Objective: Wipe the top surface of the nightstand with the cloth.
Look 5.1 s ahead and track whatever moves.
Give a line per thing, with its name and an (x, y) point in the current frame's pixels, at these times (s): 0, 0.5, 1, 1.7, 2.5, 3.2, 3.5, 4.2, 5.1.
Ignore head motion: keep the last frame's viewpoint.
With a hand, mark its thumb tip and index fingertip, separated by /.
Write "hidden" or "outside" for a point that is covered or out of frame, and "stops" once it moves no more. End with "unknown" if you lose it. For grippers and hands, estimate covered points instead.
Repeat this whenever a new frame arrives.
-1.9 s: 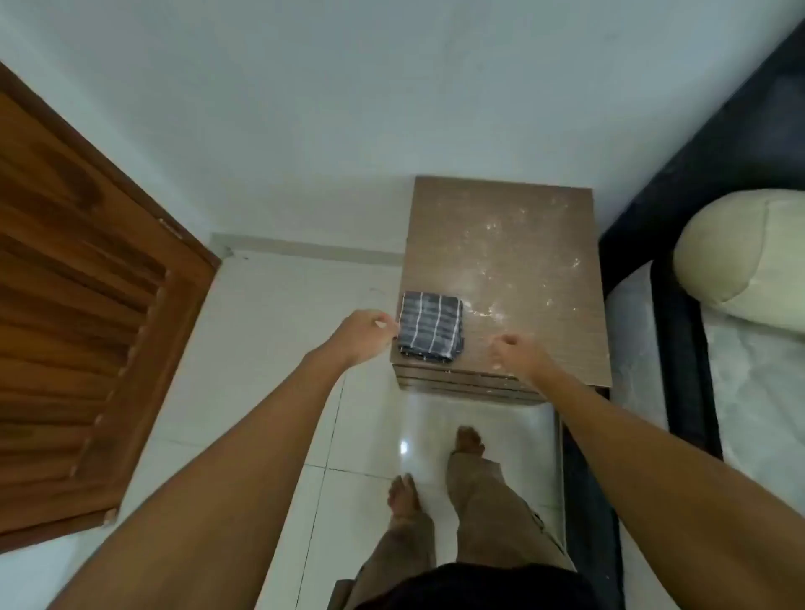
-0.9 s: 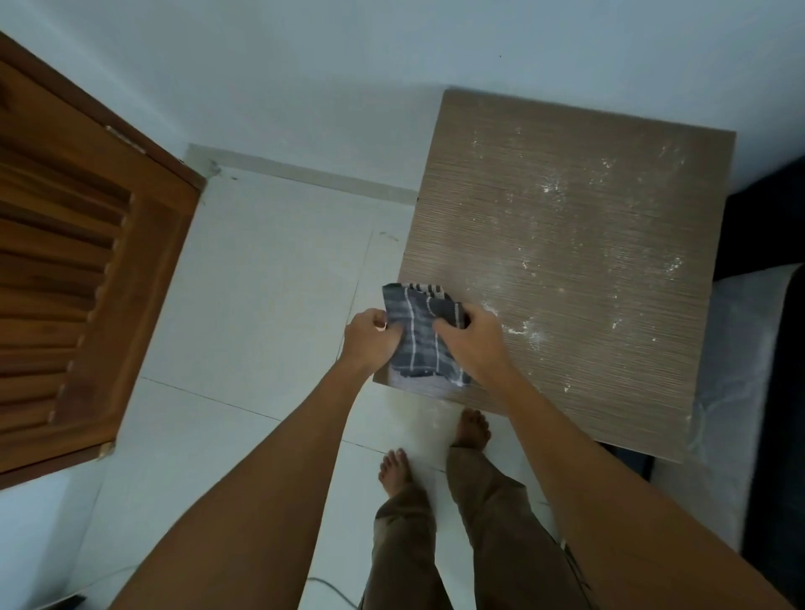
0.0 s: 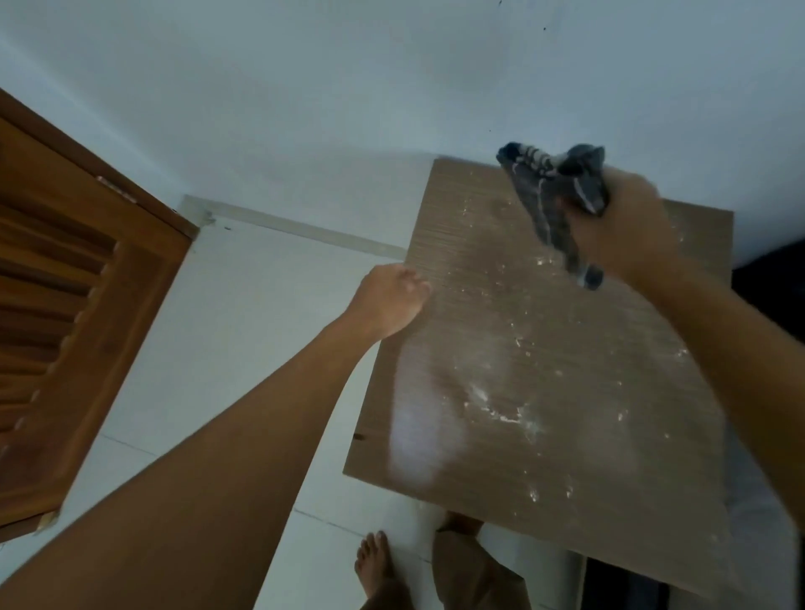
dark grey plaid cloth: (556, 201) (473, 176) (459, 210) (434, 375) (549, 155) (532, 246) (509, 344) (705, 241) (616, 249)
left hand: (426, 283)/(425, 294) (405, 275)/(405, 267) (405, 277)/(407, 269) (417, 279)/(411, 265) (468, 299)/(472, 233) (451, 277)/(473, 235) (447, 273)/(473, 236) (493, 302)/(490, 233) (522, 299)/(521, 229)
right hand: (557, 193)/(560, 201) (479, 189)/(476, 166) (446, 228)/(454, 184) (439, 401)/(422, 376) (559, 172)/(556, 143) (519, 281)/(519, 234) (503, 397)/(484, 341) (687, 232)/(678, 234) (596, 283)/(601, 232)

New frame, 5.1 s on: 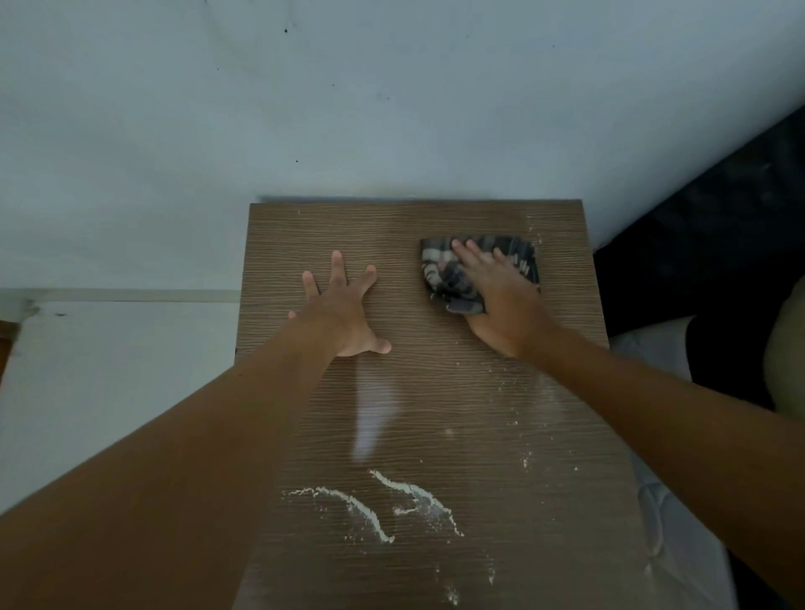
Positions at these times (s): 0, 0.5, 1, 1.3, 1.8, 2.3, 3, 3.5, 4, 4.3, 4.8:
dark grey plaid cloth: (472, 270) (459, 486) (604, 315) (546, 188) (529, 259) (503, 427) (581, 214) (561, 226) (574, 338) (551, 419) (540, 527)
left hand: (389, 348)/(372, 263) (401, 356)/(381, 272) (418, 361)/(408, 272) (420, 359)/(411, 269) (419, 360)/(412, 269) (421, 361)/(413, 269) (421, 359)/(411, 268) (418, 361)/(410, 270) (422, 361)/(412, 270) (428, 372)/(412, 279) (432, 434)/(422, 331)
right hand: (464, 309)/(454, 251) (451, 556)/(414, 473) (591, 327)/(580, 330) (569, 214)/(547, 174) (513, 306)/(504, 250) (497, 488)/(468, 415) (606, 235)/(580, 198) (556, 260)/(558, 204) (548, 378)/(551, 319) (510, 462)/(522, 390) (531, 558)/(544, 505)

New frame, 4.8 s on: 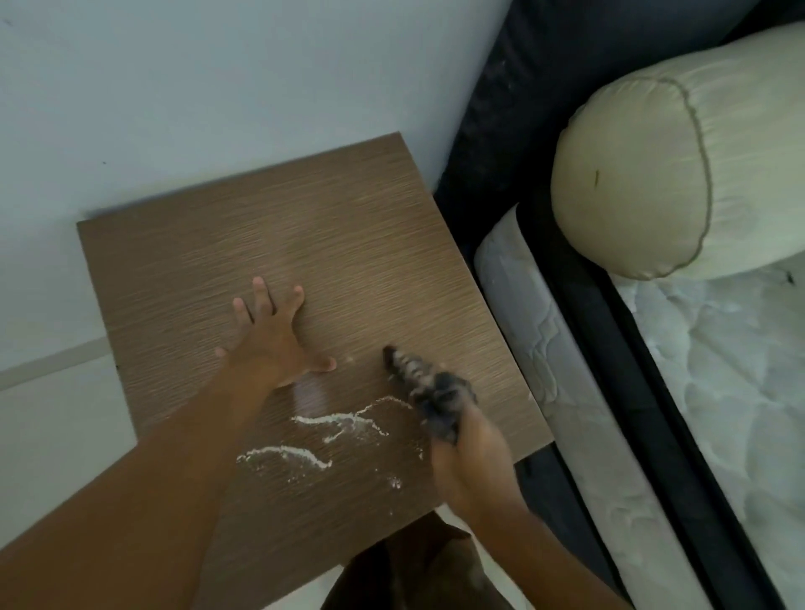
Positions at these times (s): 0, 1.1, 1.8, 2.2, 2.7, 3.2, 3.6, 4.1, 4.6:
dark grey plaid cloth: (431, 392) (370, 431) (264, 312) (103, 281) (151, 360) (305, 488) (160, 436) (224, 508) (321, 528)
left hand: (336, 367)/(298, 285) (311, 379)/(303, 309) (167, 367)/(161, 341) (135, 463)/(144, 455) (138, 477)/(151, 469) (143, 485)/(146, 476) (135, 511)/(158, 484) (121, 533)/(141, 518) (272, 482)/(167, 463)
right hand: (431, 416)/(431, 376) (331, 465)/(358, 404) (266, 329)/(258, 323) (137, 280)/(119, 266) (177, 399)/(135, 374) (336, 505)/(285, 501) (171, 443)/(188, 442) (277, 540)/(215, 551) (347, 526)/(323, 546)

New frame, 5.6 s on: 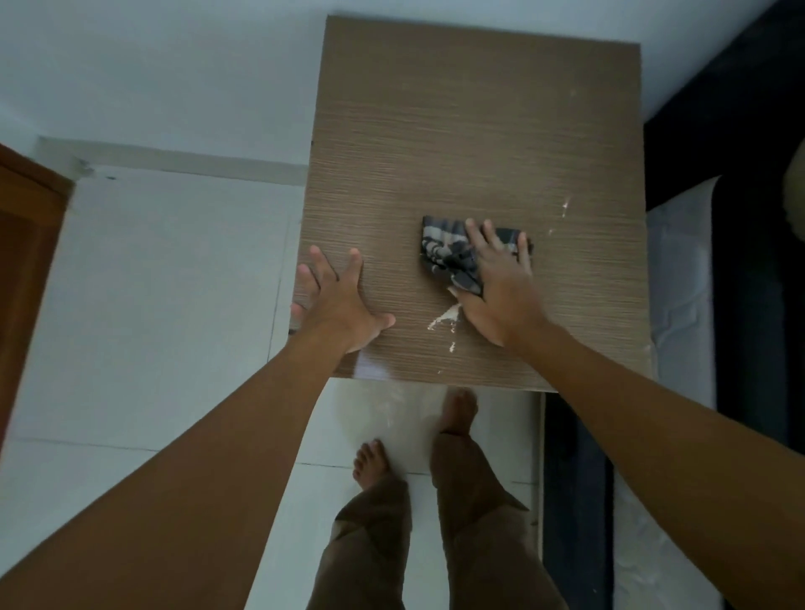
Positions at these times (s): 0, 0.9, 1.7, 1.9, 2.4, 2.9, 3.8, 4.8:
dark grey plaid cloth: (468, 252) (649, 369) (575, 419) (648, 311) (600, 99) (554, 220) (695, 384) (353, 369)
left hand: (393, 318)/(351, 246) (416, 346)/(381, 270) (462, 348)/(446, 263) (470, 338)/(458, 248) (477, 318)/(468, 221) (476, 320)/(467, 223) (475, 344)/(467, 251) (265, 315)/(280, 303)
right hand: (451, 282)/(468, 223) (644, 371)/(636, 388) (577, 424)/(573, 437) (665, 308)/(651, 313) (616, 112)/(618, 100) (531, 258)/(529, 212) (707, 393)/(698, 414) (312, 405)/(323, 351)

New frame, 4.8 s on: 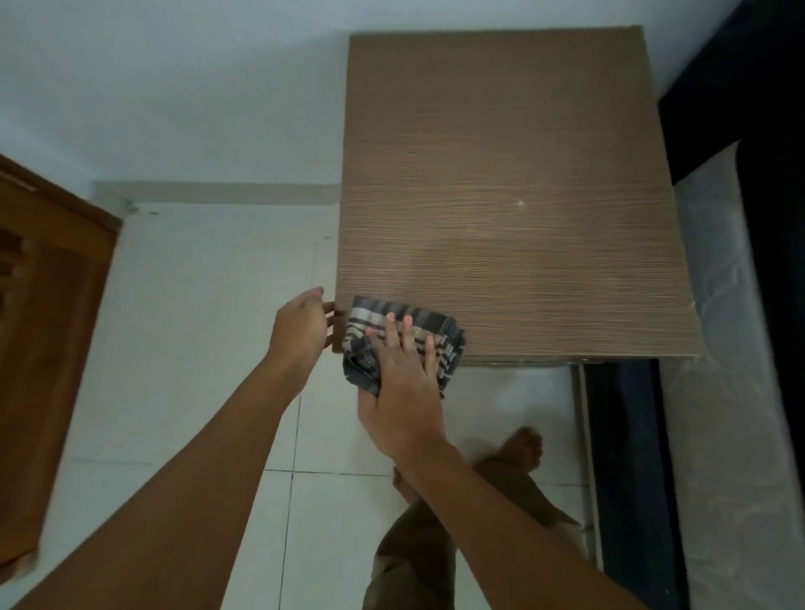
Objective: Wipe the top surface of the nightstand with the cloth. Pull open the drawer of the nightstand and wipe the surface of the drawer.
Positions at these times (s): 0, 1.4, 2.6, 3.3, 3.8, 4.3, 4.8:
dark grey plaid cloth: (400, 342) (593, 390) (687, 463) (610, 404) (531, 393) (412, 396) (329, 396)
brown wooden drawer: hidden (498, 405) (510, 433) (505, 457) (507, 474) (503, 481) (503, 481)
left hand: (315, 295)/(326, 287) (364, 329)/(336, 315) (363, 353)/(354, 352) (357, 370)/(343, 360) (357, 375)/(348, 366) (332, 398)/(353, 382) (312, 404)/(332, 376)
right hand: (364, 378)/(369, 328) (606, 389)/(594, 365) (688, 456)/(694, 455) (604, 417)/(612, 391) (514, 407)/(518, 380) (394, 413)/(392, 384) (323, 411)/(321, 400)

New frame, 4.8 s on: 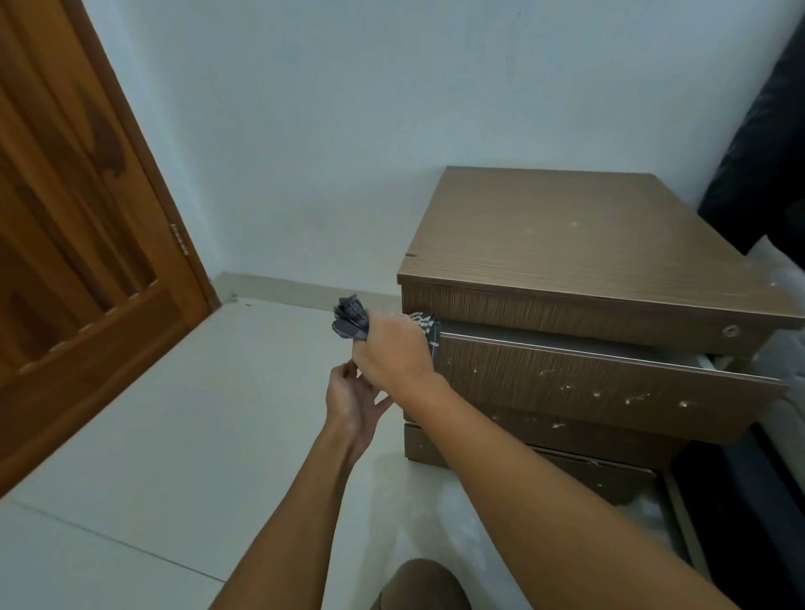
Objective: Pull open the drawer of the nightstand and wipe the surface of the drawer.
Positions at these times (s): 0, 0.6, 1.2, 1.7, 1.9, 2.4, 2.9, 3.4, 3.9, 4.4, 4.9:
dark grey plaid cloth: (377, 325) (498, 345) (737, 428) outside (762, 401) (711, 387) (608, 372) (479, 357) (406, 352) (398, 404) (448, 431)
brown wooden drawer: (585, 387) (590, 396) (556, 371) (563, 365) (561, 365) (551, 362) stops
left hand: (348, 369)/(375, 353) (412, 336)/(410, 346) (438, 318)/(405, 319) (436, 313)/(402, 311) (434, 311)/(400, 308) (432, 315)/(406, 312) (411, 322)/(402, 315) (389, 320)/(401, 316) (359, 305)/(395, 316) (371, 339)/(395, 355) (405, 376)/(408, 365)
right hand: (367, 337)/(366, 334) (510, 321)/(502, 317) (767, 416)/(762, 402) outside (747, 393)/(752, 392) (672, 365)/(737, 384) (567, 357)/(628, 345) (440, 370)/(480, 335) (379, 378)/(388, 331) (400, 374)/(393, 371) (444, 397)/(437, 404)

